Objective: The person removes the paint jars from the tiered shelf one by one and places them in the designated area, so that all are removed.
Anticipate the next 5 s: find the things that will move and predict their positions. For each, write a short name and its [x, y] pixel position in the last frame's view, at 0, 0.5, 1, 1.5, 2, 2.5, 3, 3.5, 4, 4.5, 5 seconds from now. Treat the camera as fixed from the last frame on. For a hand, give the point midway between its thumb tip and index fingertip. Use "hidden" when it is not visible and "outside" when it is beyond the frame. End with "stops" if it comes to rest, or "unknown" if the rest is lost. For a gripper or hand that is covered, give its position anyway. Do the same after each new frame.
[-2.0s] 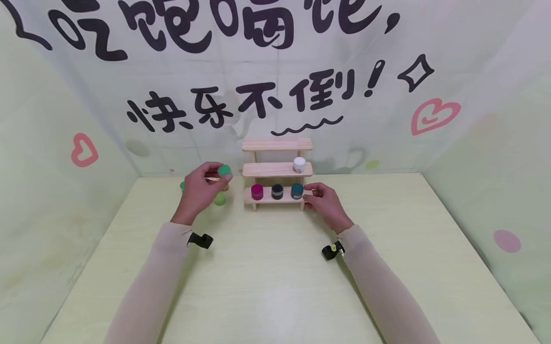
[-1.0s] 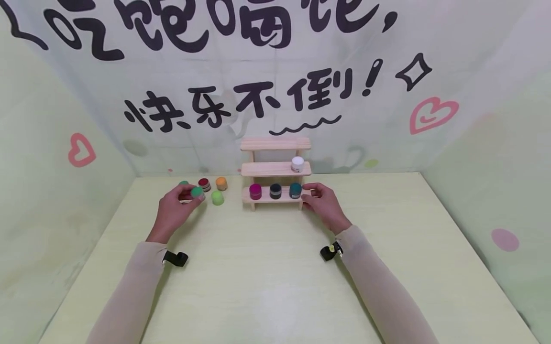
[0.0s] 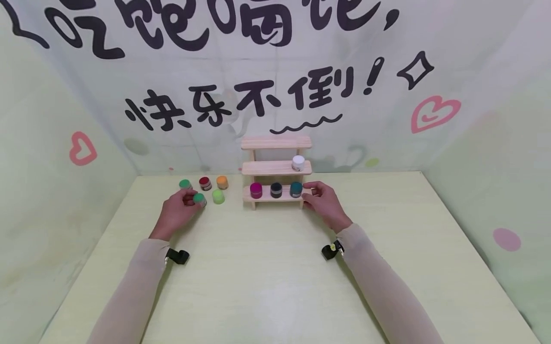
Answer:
white paint jar: [298, 162] [298, 162] [298, 162] [298, 162] [298, 162] [298, 162] [298, 163] [297, 165] [284, 166] [266, 170] [248, 172]
left hand: [200, 198] [202, 187] [217, 179] [238, 167] [262, 163] [284, 163] [300, 162] [300, 163] [287, 167] [269, 169] [251, 170]

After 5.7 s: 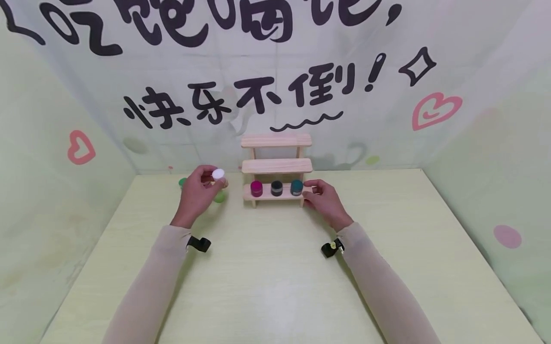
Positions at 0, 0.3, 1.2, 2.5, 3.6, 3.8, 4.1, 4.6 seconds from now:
white paint jar: [219, 176] [206, 179] [181, 193] [179, 199] stops
left hand: [220, 174] [208, 178] [180, 190] [177, 187] [232, 182] [242, 182] [251, 183] [260, 186]

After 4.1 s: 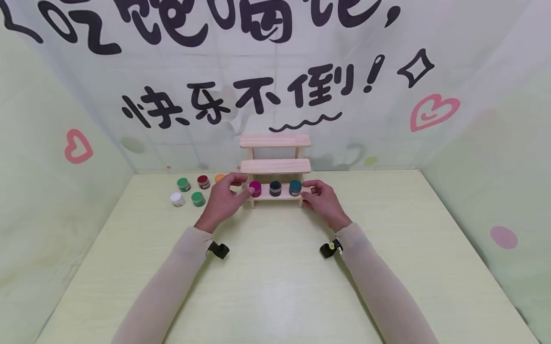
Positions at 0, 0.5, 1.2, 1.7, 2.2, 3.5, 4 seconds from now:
magenta paint jar: [255, 188] [255, 188] [248, 191] [235, 194] [222, 207] [212, 214] [213, 213]
left hand: [250, 183] [259, 186] [252, 189] [240, 194] [224, 205] [214, 212] [218, 203]

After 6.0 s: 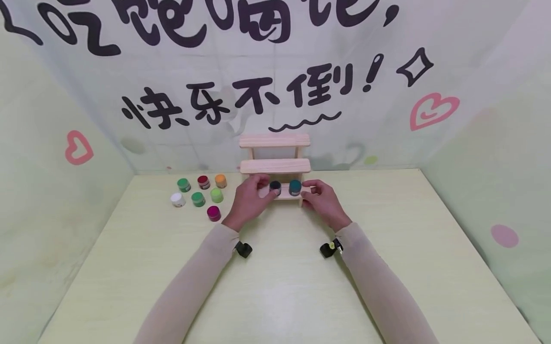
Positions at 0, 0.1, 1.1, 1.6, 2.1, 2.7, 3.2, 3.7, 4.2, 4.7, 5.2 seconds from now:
black paint jar: [275, 188] [275, 188] [263, 193] [248, 196] [217, 197] [193, 208] [191, 216] stops
left hand: [274, 185] [277, 186] [267, 194] [250, 196] [220, 195] [195, 207] [192, 215] [192, 214] [195, 205] [211, 200] [234, 197]

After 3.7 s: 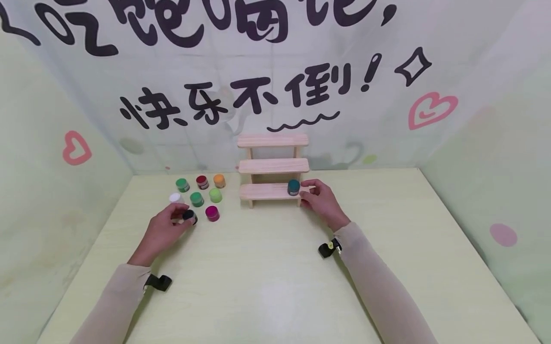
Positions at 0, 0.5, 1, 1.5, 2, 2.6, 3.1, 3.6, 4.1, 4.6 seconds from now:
teal paint jar: [294, 187] [294, 187] [294, 187] [294, 187] [294, 187] [294, 187] [294, 187] [294, 188] [288, 189] [273, 192]
left hand: [190, 214] [193, 205] [209, 200] [232, 197] [252, 191] [274, 186] [287, 183] [296, 186] [291, 189] [276, 192]

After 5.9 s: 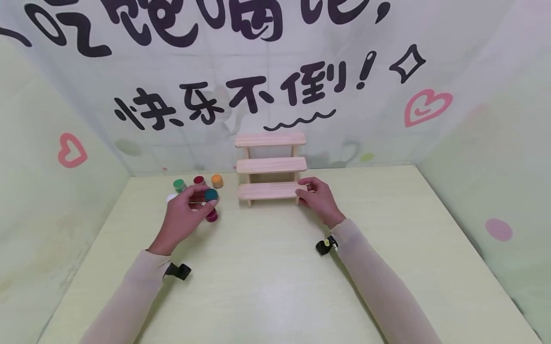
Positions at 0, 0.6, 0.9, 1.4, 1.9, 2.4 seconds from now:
teal paint jar: [211, 197] [178, 202] [169, 210] [168, 219] stops
left hand: [213, 195] [178, 201] [171, 207] [169, 217] [168, 216] [165, 208]

